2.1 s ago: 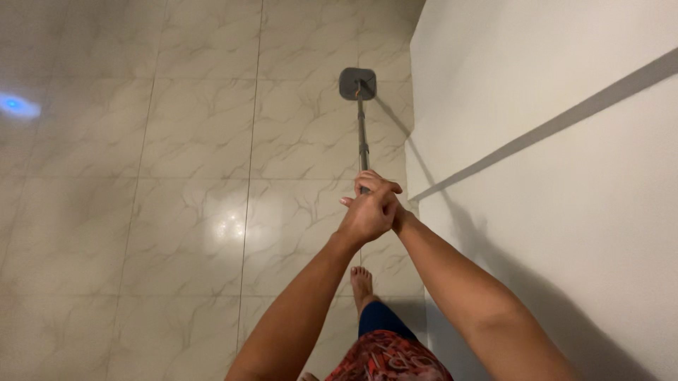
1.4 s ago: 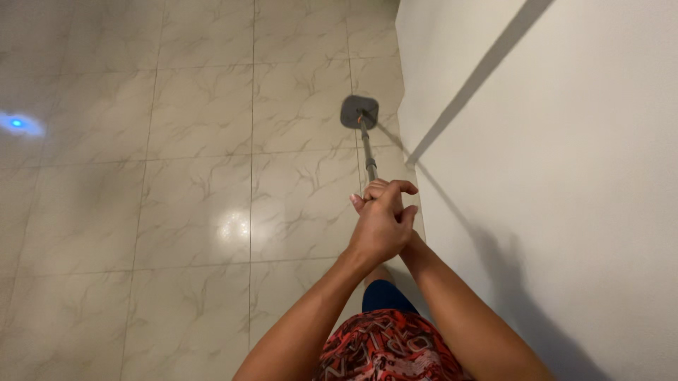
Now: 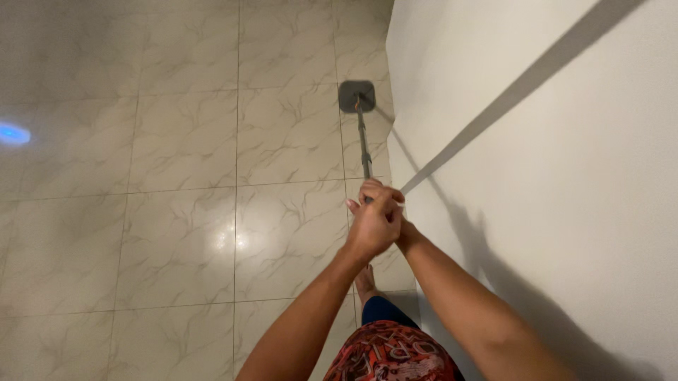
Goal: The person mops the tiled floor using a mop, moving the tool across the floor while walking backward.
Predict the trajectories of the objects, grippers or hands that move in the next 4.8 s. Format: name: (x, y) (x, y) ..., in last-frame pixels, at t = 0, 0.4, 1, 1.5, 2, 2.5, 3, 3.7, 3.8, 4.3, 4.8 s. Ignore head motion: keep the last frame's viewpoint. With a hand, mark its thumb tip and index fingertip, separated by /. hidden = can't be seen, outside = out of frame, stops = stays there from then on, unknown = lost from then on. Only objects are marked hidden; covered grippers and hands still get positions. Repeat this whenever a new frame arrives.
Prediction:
gray flat mop with telescopic handle: (364, 148) (366, 153) (370, 171) (371, 142) (367, 129) (376, 138) (367, 130) (367, 126) (368, 129) (376, 156) (375, 163)
left hand: (398, 210)/(400, 200) (408, 206)/(405, 195) (417, 229)/(414, 218) (405, 196)/(401, 189) (396, 181)/(393, 172) (407, 193)/(405, 183) (404, 199)/(407, 188) (403, 184)/(401, 176) (404, 183)/(403, 177) (415, 221)/(401, 222) (412, 216)/(396, 226)
right hand: (346, 205)/(368, 205) (351, 200)/(370, 203) (359, 212)/(374, 218) (359, 194)/(373, 192) (348, 185)/(364, 182) (356, 183)/(373, 188) (353, 190)/(369, 185) (349, 181)/(370, 179) (351, 179)/(371, 180) (364, 191)/(377, 199) (364, 199)/(378, 205)

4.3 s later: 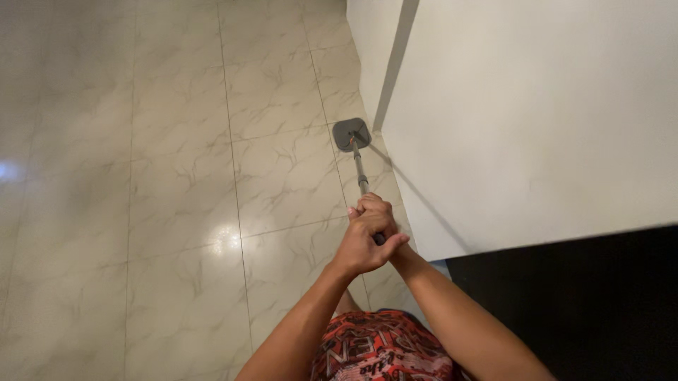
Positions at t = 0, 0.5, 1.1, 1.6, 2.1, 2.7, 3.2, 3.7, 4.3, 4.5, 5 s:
gray flat mop with telescopic handle: (360, 173) (359, 181) (364, 202) (366, 195) (360, 169) (352, 200) (349, 195) (348, 167) (330, 198) (320, 221) (320, 216)
left hand: (403, 239)/(389, 239) (400, 235)/(384, 246) (411, 256)/(394, 262) (425, 256)/(407, 264) (413, 220)/(404, 227) (411, 248)/(397, 256) (411, 264)/(399, 270) (397, 226)/(390, 231) (379, 253)/(367, 263) (370, 263)/(359, 276) (373, 296)/(363, 301)
right hand: (350, 209)/(364, 216) (350, 218)/(365, 223) (356, 226)/(372, 238) (367, 224)/(383, 235) (363, 207)/(377, 211) (353, 224)/(371, 233) (357, 234)/(372, 244) (351, 212)/(362, 209) (324, 241)/(340, 235) (317, 253)/(331, 254) (318, 261)/(329, 261)

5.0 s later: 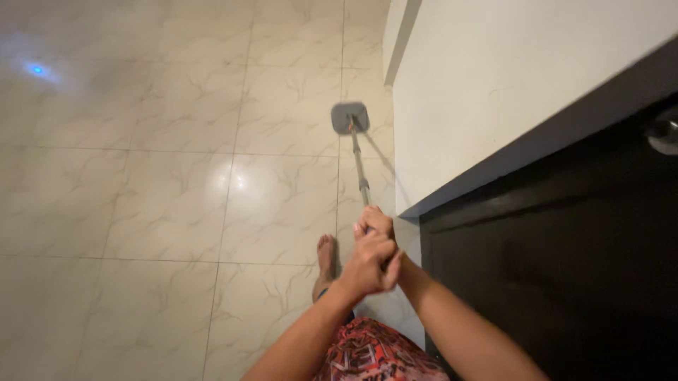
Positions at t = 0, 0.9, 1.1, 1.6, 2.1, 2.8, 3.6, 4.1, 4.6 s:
gray flat mop with telescopic handle: (360, 170) (369, 148) (370, 158) (383, 188) (383, 174) (350, 195) (357, 125) (363, 167) (361, 191)
left hand: (400, 255)/(390, 258) (403, 214)/(397, 220) (404, 223)/(396, 230) (415, 255)/(401, 260) (410, 251)/(400, 255) (400, 272)/(385, 278) (388, 197)/(380, 199) (397, 228)/(386, 236) (407, 244)/(392, 251)
right hand: (350, 214)/(361, 216) (360, 194)/(374, 196) (361, 203)/(375, 208) (364, 227)/(380, 235) (363, 230)/(382, 229) (345, 236)/(362, 249) (341, 179)/(361, 179) (347, 204)/(362, 212) (352, 220)/(364, 231)

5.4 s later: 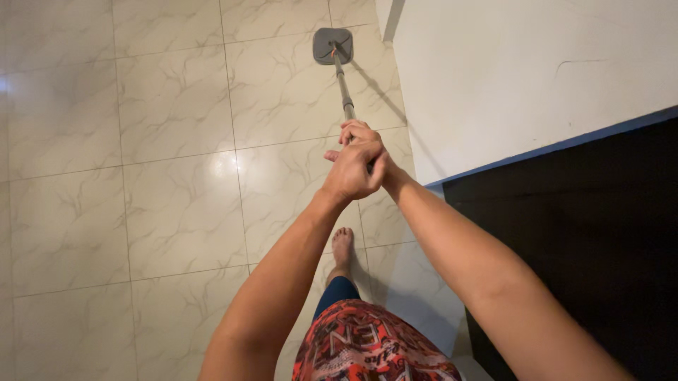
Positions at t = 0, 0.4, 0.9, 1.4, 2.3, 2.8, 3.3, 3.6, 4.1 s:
gray flat mop with telescopic handle: (344, 92) (337, 120) (330, 174) (333, 151) (332, 103) (319, 164) (316, 181) (293, 131) (291, 103)
left hand: (385, 159)/(378, 162) (385, 175)/(377, 181) (381, 216)/(377, 217) (386, 205)/(380, 192) (373, 166)/(373, 155) (369, 208)/(366, 195) (375, 232)/(375, 219) (352, 193)/(352, 185) (341, 170)/(341, 159)
right hand: (330, 158)/(351, 147) (322, 174)/(346, 164) (313, 217)/(337, 207) (312, 212)/(338, 203) (314, 177)/(336, 166) (304, 226)/(328, 215) (306, 237)/(332, 228) (295, 205)/(319, 196) (285, 181)/(307, 170)

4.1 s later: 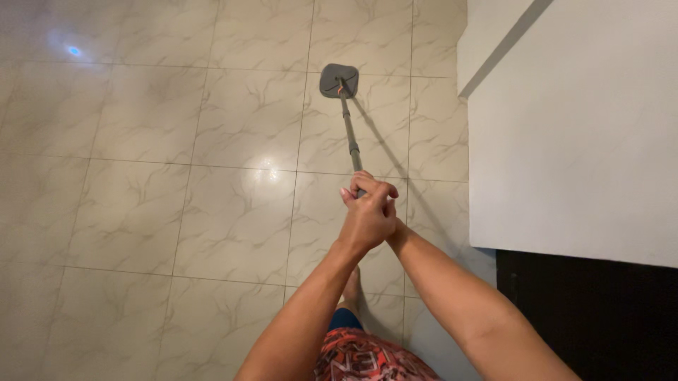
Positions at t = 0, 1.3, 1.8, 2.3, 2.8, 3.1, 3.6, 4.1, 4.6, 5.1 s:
gray flat mop with telescopic handle: (351, 135) (350, 232) (302, 164) (308, 179) (297, 259) (299, 284) (306, 212) (318, 169) (326, 140) (331, 144)
left hand: (391, 205)/(392, 196) (410, 295)/(411, 286) (332, 232)/(331, 226) (337, 248)/(338, 240) (338, 313)/(333, 303) (340, 356)/(337, 348) (338, 298)/(336, 295) (347, 248)/(348, 244) (375, 216)/(376, 211) (378, 212)/(379, 201)
right hand: (333, 207)/(356, 200) (338, 282)/(365, 275) (279, 230)/(300, 221) (281, 248)/(305, 241) (277, 307)/(302, 302) (275, 331)/(301, 328) (282, 279)/(307, 275) (293, 236)/(317, 231) (316, 210)/(338, 201) (318, 216)/(342, 201)

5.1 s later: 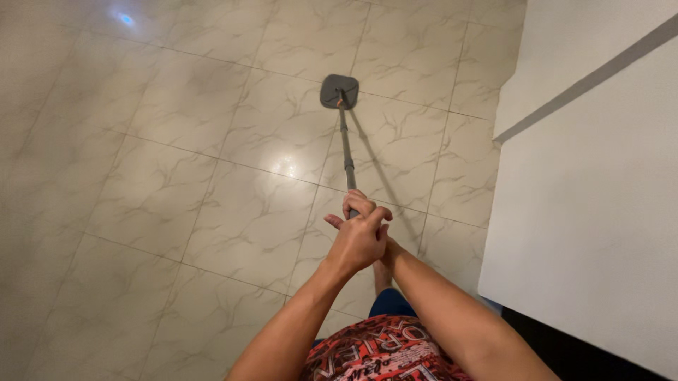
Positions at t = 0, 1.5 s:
gray flat mop with telescopic handle: (346, 151) (351, 194)
left hand: (384, 228)/(386, 217) (356, 191)/(348, 180)
right hand: (323, 222)/(349, 211) (351, 193)/(349, 185)

